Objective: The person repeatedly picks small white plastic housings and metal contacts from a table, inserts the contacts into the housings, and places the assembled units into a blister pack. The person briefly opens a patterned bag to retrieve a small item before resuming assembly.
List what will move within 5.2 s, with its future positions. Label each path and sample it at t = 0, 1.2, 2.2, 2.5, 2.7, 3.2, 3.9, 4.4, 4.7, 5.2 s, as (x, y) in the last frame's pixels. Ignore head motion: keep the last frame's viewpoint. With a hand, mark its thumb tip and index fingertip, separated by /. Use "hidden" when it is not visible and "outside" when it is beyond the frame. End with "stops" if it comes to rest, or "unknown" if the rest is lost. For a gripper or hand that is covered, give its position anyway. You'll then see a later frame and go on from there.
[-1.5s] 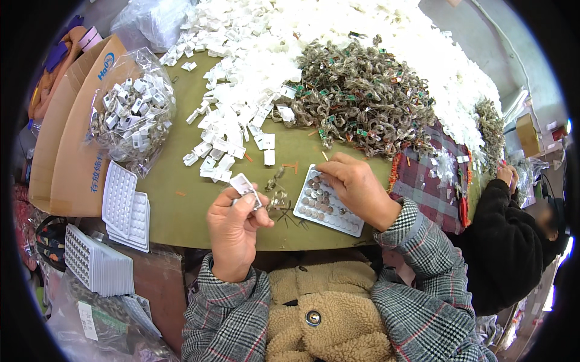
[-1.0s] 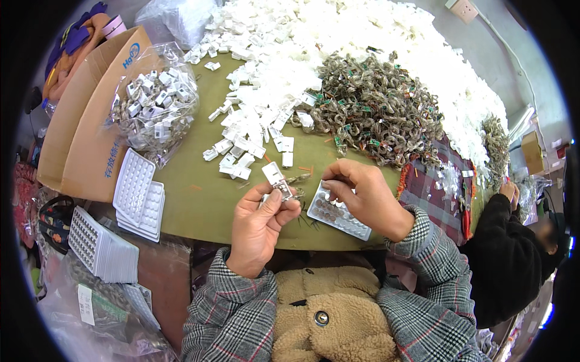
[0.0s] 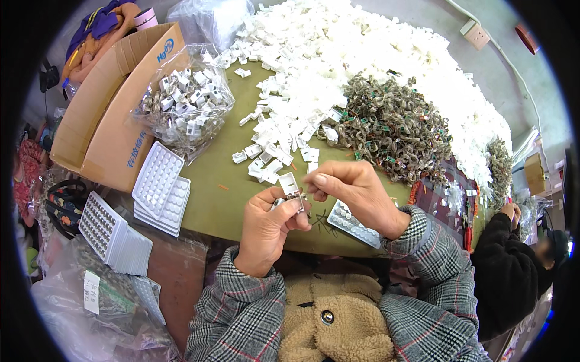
white plastic housing with coiled wire attached: (292, 191) (271, 181) (325, 182) (338, 201) (331, 217) (321, 220) (263, 201) (259, 203) (272, 199) (270, 200)
coiled wire with green circuit board: (323, 210) (323, 210) (323, 210) (323, 210) (323, 210) (323, 210) (323, 210) (290, 216) (305, 204) (311, 201)
left hand: (292, 199)/(300, 195) (259, 175)/(275, 177) (314, 173)/(325, 168) (324, 198)/(336, 186) (317, 213)/(331, 202) (313, 215)/(321, 208) (255, 194)/(273, 186) (251, 195)/(263, 190) (268, 192)/(276, 183) (294, 200)/(298, 193)
right hand: (314, 184)/(303, 181) (422, 223)/(425, 222) (428, 216)/(430, 213) (403, 222)/(400, 220) (353, 215)/(352, 210) (331, 223)/(332, 217) (337, 222)/(332, 215) (298, 222)/(293, 209) (312, 198)/(304, 194) (319, 189)/(310, 190)

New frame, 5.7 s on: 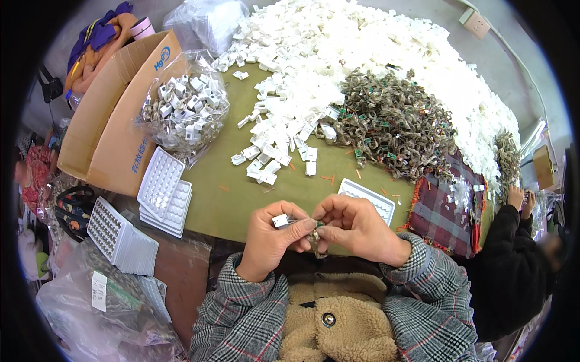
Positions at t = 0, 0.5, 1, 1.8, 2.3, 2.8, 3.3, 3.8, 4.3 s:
white plastic housing with coiled wire attached: (281, 220) (291, 182) (288, 172) (299, 205) (294, 218) (291, 221) (295, 214) (298, 214) (271, 202)
white hinged plastic housing: (311, 161) (311, 161) (302, 163) (320, 209) (317, 216) (317, 220) (320, 217) (322, 208) (293, 196)
coiled wire with green circuit board: (315, 239) (375, 213) (374, 222) (318, 232) (308, 247) (309, 253) (307, 253) (307, 249) (283, 235)
left hand: (309, 218)/(305, 218) (305, 179)/(304, 174) (310, 173)/(301, 172) (322, 218)/(322, 209) (323, 225)/(317, 218) (322, 227)/(314, 218) (317, 222)/(324, 216) (317, 217)/(324, 210) (289, 205)/(294, 192)
right hand: (318, 230)/(312, 221) (374, 201)/(376, 196) (374, 215)/(373, 210) (338, 217)/(334, 215) (334, 236)/(329, 217) (336, 231)/(339, 224) (332, 228)/(333, 230) (335, 231)/(335, 222) (380, 220)/(381, 217)

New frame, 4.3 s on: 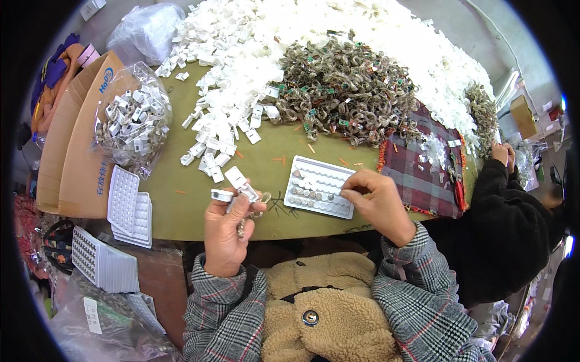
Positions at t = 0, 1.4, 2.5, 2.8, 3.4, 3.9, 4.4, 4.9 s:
white plastic housing with coiled wire attached: (222, 195) (235, 194) (240, 205) (244, 202) (230, 195) (240, 197) (230, 204) (266, 213)
white hinged plastic housing: (242, 185) (256, 186) (268, 193) (270, 191) (252, 189) (268, 188) (252, 192) (290, 203)
coiled wire with green circuit board: (242, 226) (251, 227) (261, 241) (264, 238) (249, 226) (260, 231) (254, 237) (277, 256)
left hand: (240, 195)/(244, 181) (254, 197)/(259, 186) (264, 208)/(272, 197) (267, 205)/(272, 197) (251, 195)/(256, 186) (261, 198)/(270, 189) (252, 204)/(260, 196) (290, 220)/(299, 224)
right hand: (345, 193)/(345, 190) (322, 189)/(312, 178) (279, 203)/(270, 188) (283, 211)/(264, 193) (310, 178)/(306, 171) (288, 196)/(285, 188) (265, 227)/(258, 204) (289, 209)/(290, 202)

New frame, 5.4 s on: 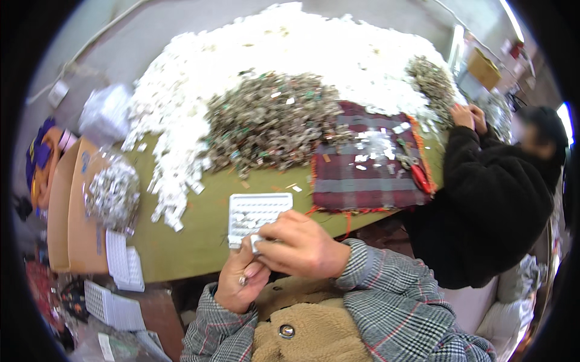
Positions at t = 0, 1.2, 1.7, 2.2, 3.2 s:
white plastic housing with coiled wire attached: (235, 243) (250, 243) (214, 258) (217, 254) (213, 253)
white hinged plastic housing: (256, 243) (281, 244) (244, 258) (246, 254) (241, 252)
coiled wire with green circuit board: (243, 280) (262, 277) (230, 289) (233, 285) (233, 283)
left hand: (240, 236)/(256, 239) (268, 245)/(278, 234) (233, 260)/(243, 249) (236, 257)/(245, 245) (233, 254)/(241, 241)
right hand: (269, 257)/(264, 244) (315, 217)/(312, 213) (253, 254)/(248, 248) (255, 252)/(250, 245) (249, 248)/(245, 244)

